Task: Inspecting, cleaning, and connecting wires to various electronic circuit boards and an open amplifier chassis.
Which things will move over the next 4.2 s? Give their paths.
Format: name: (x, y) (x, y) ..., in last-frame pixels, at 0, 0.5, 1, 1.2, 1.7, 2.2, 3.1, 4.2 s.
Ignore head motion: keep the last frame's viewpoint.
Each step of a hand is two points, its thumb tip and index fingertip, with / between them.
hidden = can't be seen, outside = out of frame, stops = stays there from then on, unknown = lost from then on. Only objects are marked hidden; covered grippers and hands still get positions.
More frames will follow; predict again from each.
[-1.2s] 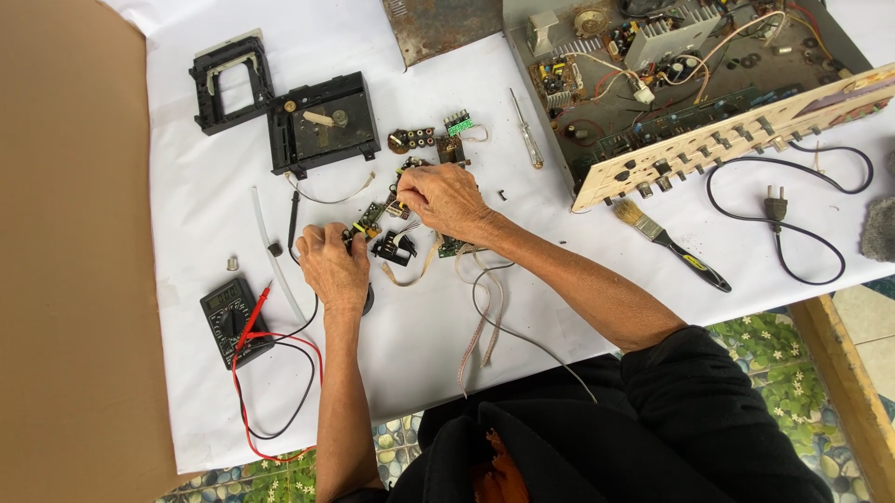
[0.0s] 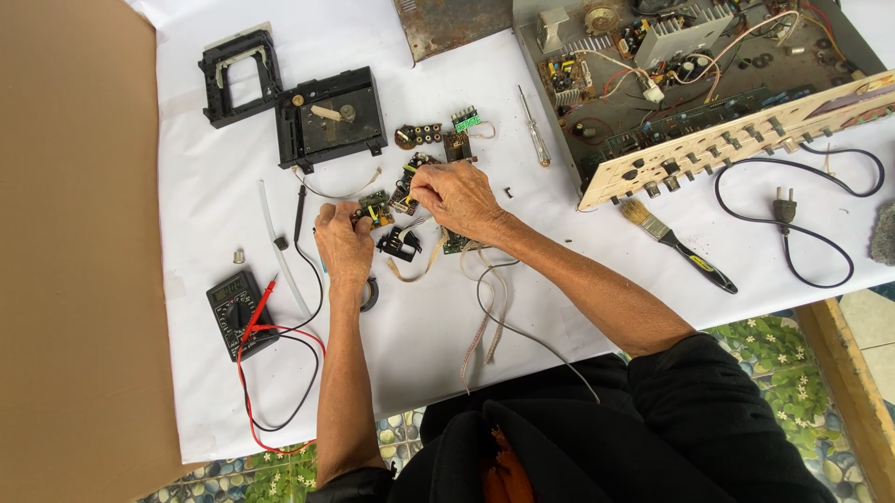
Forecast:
large green circuit board: (459, 240) (459, 240) (459, 240) (459, 240) (459, 240) (459, 240) (458, 212) (455, 211)
thin grey cable: (499, 323) (499, 323) (499, 323) (498, 316) (552, 276) (518, 296) (499, 324) (499, 324)
pale ribbon cable: (492, 307) (492, 307) (492, 307) (494, 295) (466, 297) (431, 295) (438, 283) (432, 280)
left hand: (366, 220)/(358, 212) (364, 231)/(354, 213) (496, 338)/(472, 336) (477, 329)/(476, 335) (433, 316)/(431, 311) (384, 315)/(390, 320) (427, 302)/(427, 296) (431, 304)/(428, 289)
right hand: (413, 190)/(419, 194) (433, 203)/(439, 209) (507, 312)/(518, 302) (514, 333)/(523, 324) (568, 270)/(572, 279) (536, 288)/(535, 295) (471, 199)/(479, 183) (477, 201)/(487, 185)

